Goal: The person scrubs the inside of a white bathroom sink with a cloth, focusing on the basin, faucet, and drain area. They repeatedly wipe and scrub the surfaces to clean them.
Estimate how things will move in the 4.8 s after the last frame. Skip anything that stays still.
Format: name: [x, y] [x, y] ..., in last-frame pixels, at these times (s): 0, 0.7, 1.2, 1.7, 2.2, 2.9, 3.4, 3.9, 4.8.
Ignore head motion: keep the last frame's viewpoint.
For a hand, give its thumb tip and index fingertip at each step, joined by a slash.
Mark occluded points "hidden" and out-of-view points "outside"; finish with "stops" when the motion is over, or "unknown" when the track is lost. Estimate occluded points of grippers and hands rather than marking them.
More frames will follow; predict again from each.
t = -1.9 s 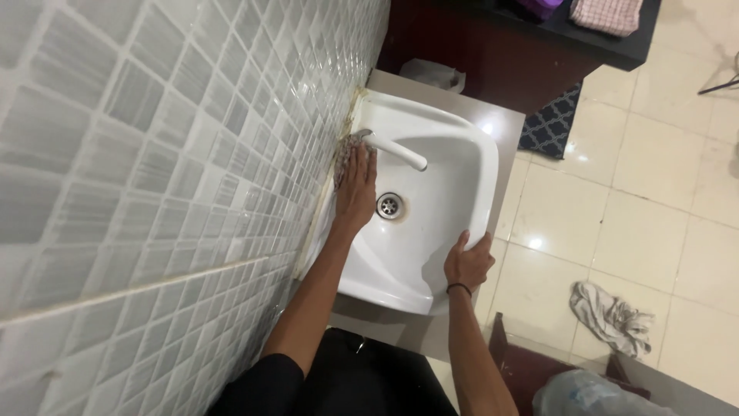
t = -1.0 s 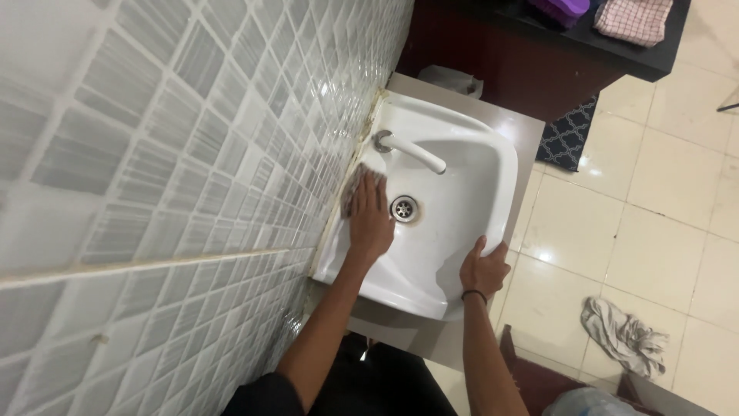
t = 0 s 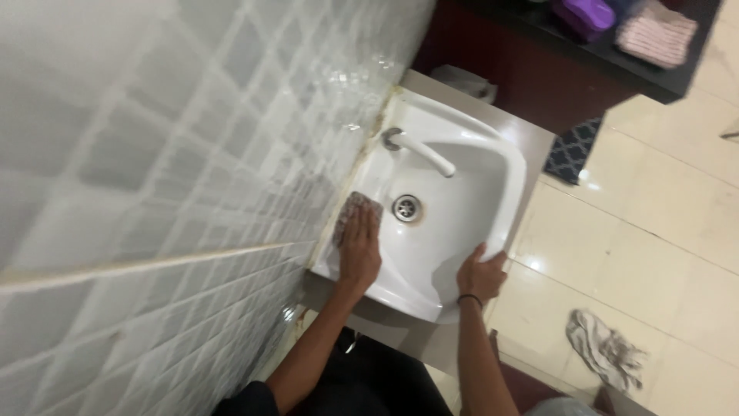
small checkered cleaning cloth: [357, 215] [335, 239] [349, 208] [375, 265] [340, 242] [390, 138] [412, 99] [423, 106] [492, 134]
left hand: [372, 233]/[373, 204] [366, 266]/[346, 231] [380, 230]/[361, 200] [410, 304]/[390, 264] [372, 276]/[348, 240] [385, 159]/[386, 134] [424, 123]/[420, 96] [443, 136]/[437, 106] [511, 157]/[515, 133]

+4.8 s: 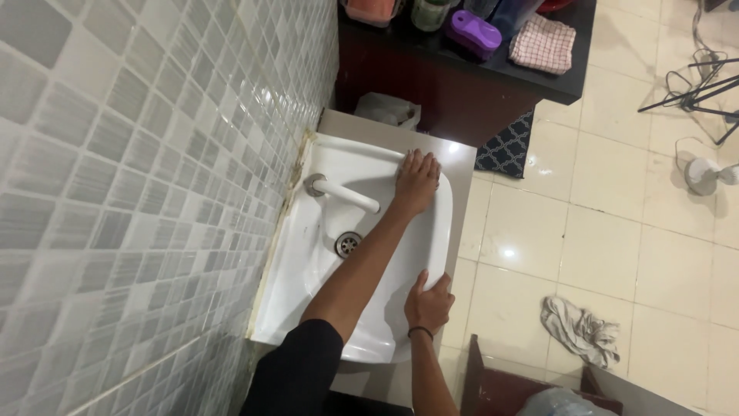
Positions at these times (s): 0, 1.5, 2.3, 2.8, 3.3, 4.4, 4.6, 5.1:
small checkered cleaning cloth: [413, 165] [426, 186] [420, 238] [389, 342] [270, 329] [328, 358] [357, 368] [404, 329]
left hand: [436, 183]/[434, 159] [446, 199]/[446, 176] [444, 250]/[440, 227] [408, 363]/[408, 338] [304, 326]/[280, 310] [323, 363]/[326, 350] [344, 367]/[351, 356] [333, 325]/[332, 317]
right hand: [424, 271]/[441, 276] [417, 277]/[434, 278] [476, 319]/[468, 311] [423, 361]/[416, 343] [425, 371]/[416, 357] [350, 374]/[330, 354] [377, 377]/[361, 356] [402, 328]/[417, 316]

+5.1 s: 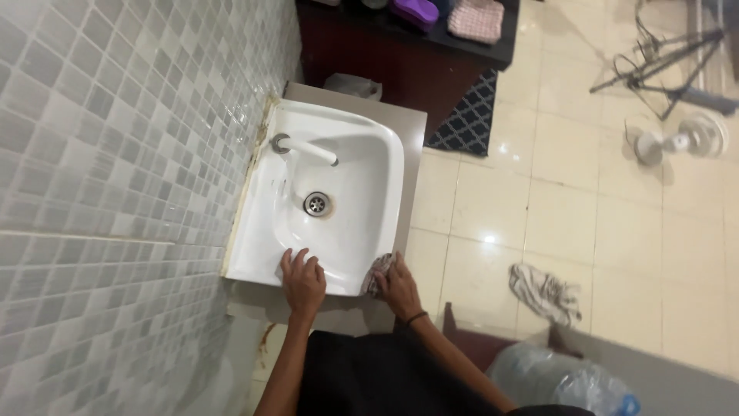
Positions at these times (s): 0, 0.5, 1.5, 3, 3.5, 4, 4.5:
small checkered cleaning cloth: [380, 273] [399, 194] [378, 254] [407, 172] [362, 108] [286, 91] [346, 105]
left hand: [315, 267]/[314, 260] [315, 253]/[287, 246] [310, 252]/[284, 247] [319, 252]/[281, 242] [320, 242]/[292, 240] [334, 237]/[298, 229] [334, 235]/[298, 232]
right hand: [378, 271]/[392, 261] [403, 188]/[409, 166] [378, 269]/[363, 255] [412, 182]/[402, 156] [358, 110]/[352, 101] [289, 99]/[284, 86] [353, 122]/[334, 110]

